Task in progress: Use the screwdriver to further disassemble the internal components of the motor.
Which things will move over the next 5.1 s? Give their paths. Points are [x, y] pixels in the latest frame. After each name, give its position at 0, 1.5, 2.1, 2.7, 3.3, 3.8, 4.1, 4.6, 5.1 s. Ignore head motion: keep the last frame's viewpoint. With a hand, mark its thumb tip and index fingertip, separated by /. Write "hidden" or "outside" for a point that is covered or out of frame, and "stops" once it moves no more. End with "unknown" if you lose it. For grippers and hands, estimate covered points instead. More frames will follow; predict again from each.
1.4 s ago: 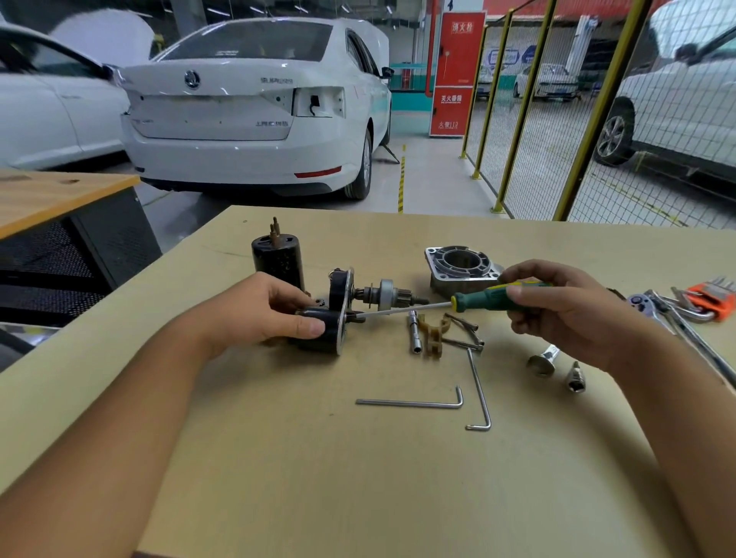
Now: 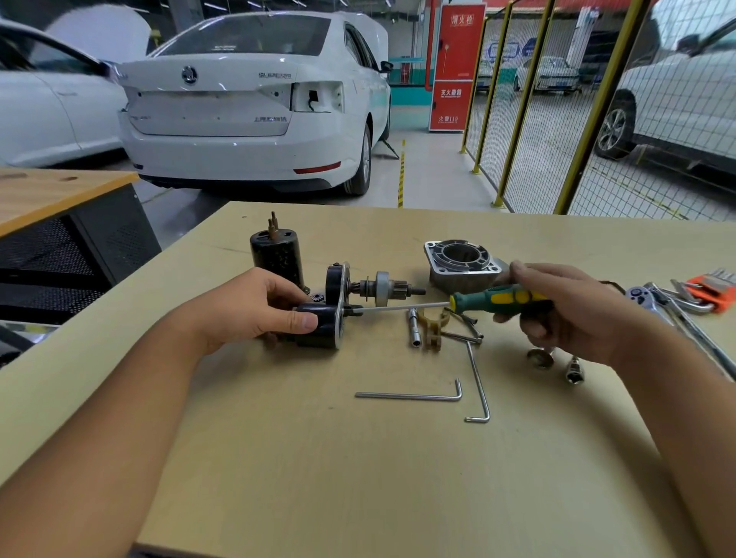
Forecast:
left hand: [320, 322]/[319, 312] [318, 320]/[323, 309] [317, 320]/[320, 311] [317, 319]/[322, 308] [315, 320]/[323, 296] [316, 321]/[325, 298] [314, 322]/[324, 301] [314, 322]/[323, 300] [314, 315]/[350, 286]
right hand: [509, 272]/[492, 289] [508, 281]/[493, 284] [511, 278]/[492, 284] [511, 286]/[498, 277] [510, 296]/[499, 271] [501, 277]/[488, 284] [508, 295]/[496, 279] [504, 288]/[491, 283] [506, 274]/[488, 294]

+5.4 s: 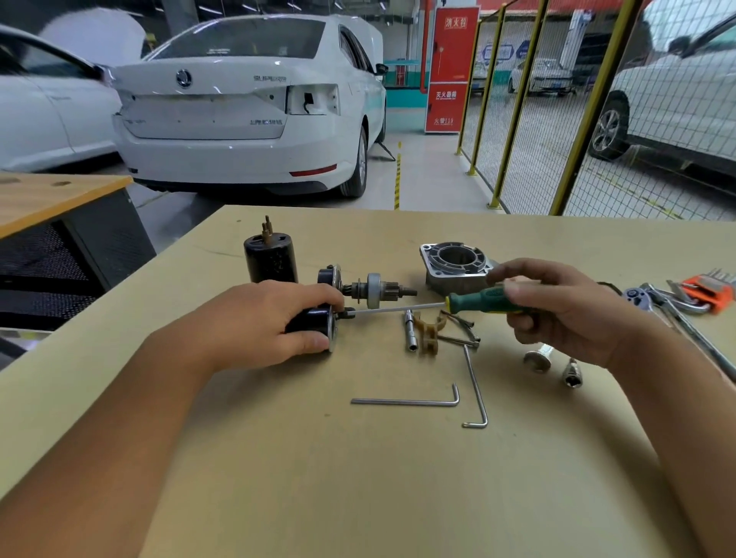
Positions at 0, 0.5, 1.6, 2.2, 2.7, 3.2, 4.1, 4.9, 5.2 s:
left hand: [326, 336]/[344, 301] [327, 337]/[342, 305] [339, 312]/[339, 311] [341, 307]/[341, 307] [350, 355]/[352, 306] [341, 355]/[351, 302] [338, 352]/[345, 303] [340, 353]/[338, 260] [345, 349]/[335, 257]
right hand: [504, 290]/[486, 285] [502, 271]/[488, 290] [507, 268]/[490, 291] [503, 287]/[489, 276] [502, 286]/[486, 293] [507, 296]/[492, 266] [500, 275]/[486, 281] [499, 270]/[484, 292] [493, 290]/[486, 286]

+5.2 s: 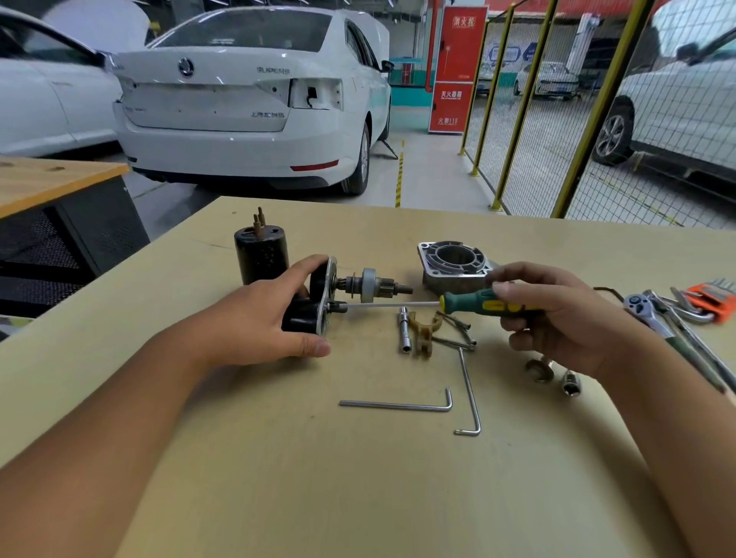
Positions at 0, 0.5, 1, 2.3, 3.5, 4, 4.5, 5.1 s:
left hand: [334, 348]/[329, 252] [331, 304]/[326, 248] [339, 348]/[328, 243] [345, 314]/[351, 287] [350, 320]/[346, 293] [353, 343]/[346, 295] [355, 356]/[353, 271] [356, 353]/[353, 268]
right hand: [492, 292]/[484, 287] [491, 273]/[479, 293] [493, 302]/[485, 292] [496, 286]/[490, 279] [500, 285]/[491, 289] [508, 271]/[490, 290] [504, 283]/[492, 282] [496, 279]/[486, 287]

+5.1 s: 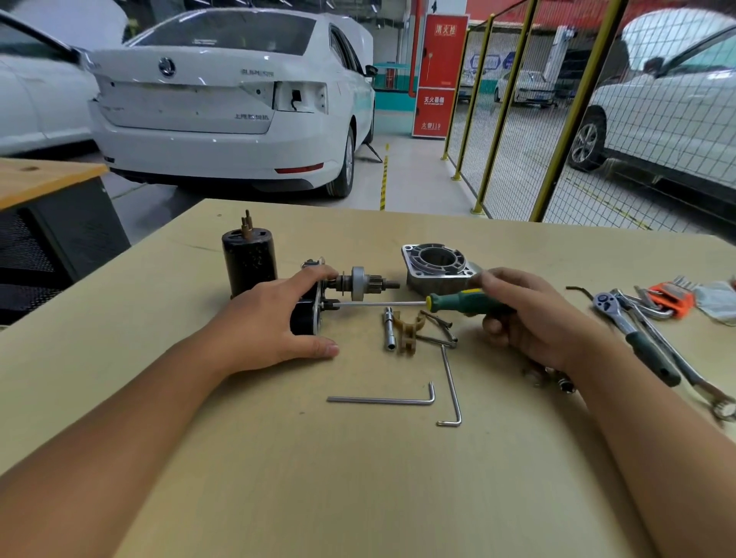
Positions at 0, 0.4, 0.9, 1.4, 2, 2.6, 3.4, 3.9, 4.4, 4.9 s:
left hand: [343, 351]/[339, 269] [341, 351]/[339, 268] [339, 349]/[339, 269] [332, 346]/[330, 302] [331, 347]/[329, 303] [328, 344]/[327, 297] [338, 334]/[337, 291] [340, 331]/[338, 285] stops
right hand: [474, 279]/[466, 287] [470, 276]/[464, 289] [481, 271]/[468, 290] [478, 302]/[471, 283] [482, 274]/[467, 288] [483, 274]/[474, 292] [477, 275]/[469, 284] [486, 265]/[471, 286] [479, 276]/[475, 285] [482, 295]/[481, 273]

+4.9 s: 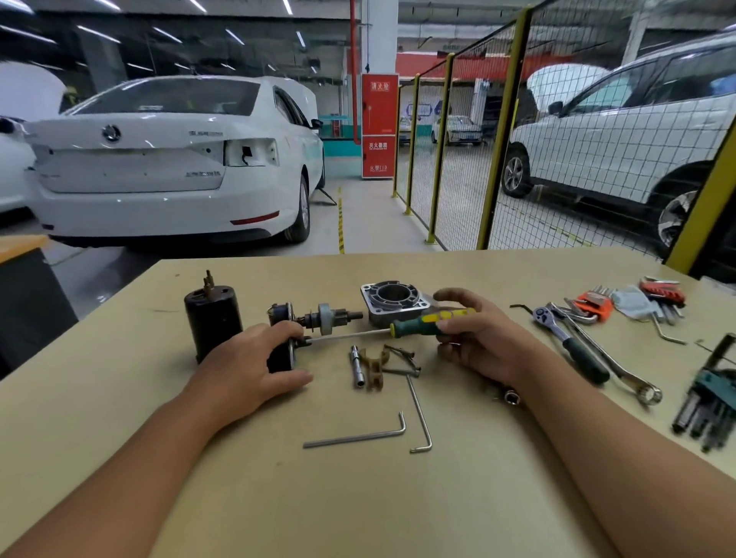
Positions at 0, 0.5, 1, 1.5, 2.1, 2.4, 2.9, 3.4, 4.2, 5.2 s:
right hand: [434, 323]/[432, 304] [430, 301]/[427, 311] [433, 294]/[429, 316] [430, 317]/[430, 309] [432, 302]/[427, 314] [427, 328]/[427, 311] [430, 306]/[428, 317] [433, 315]/[428, 312] [434, 306]/[430, 314] [431, 316]/[429, 309]

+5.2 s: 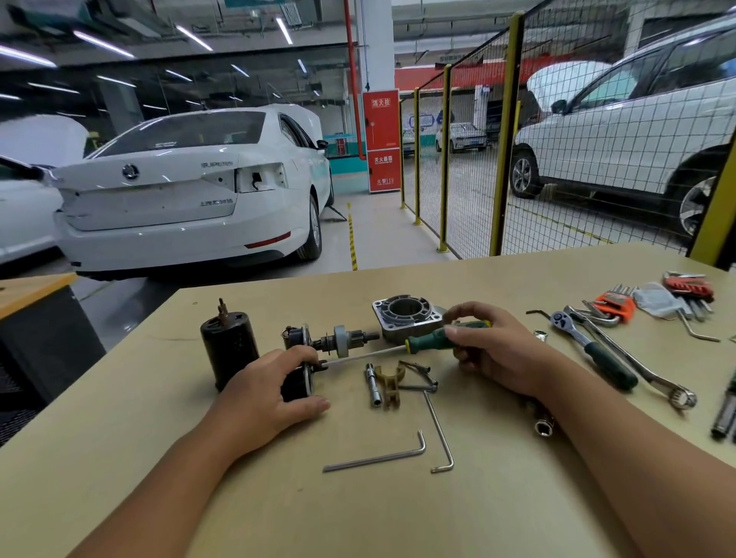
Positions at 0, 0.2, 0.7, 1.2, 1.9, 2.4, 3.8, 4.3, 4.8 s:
left hand: [327, 405]/[323, 364] [327, 404]/[322, 364] [328, 404]/[318, 357] [327, 405]/[318, 359] [325, 406]/[318, 359] [323, 406]/[316, 362] [324, 407]/[317, 360] [323, 407]/[315, 361] [325, 408]/[311, 350]
right hand: [444, 330]/[442, 322] [449, 322]/[444, 322] [447, 343]/[443, 314] [446, 314]/[438, 326] [441, 323]/[438, 324] [443, 325]/[446, 333] [445, 314]/[438, 325] [447, 336]/[440, 323] [446, 334]/[438, 320]

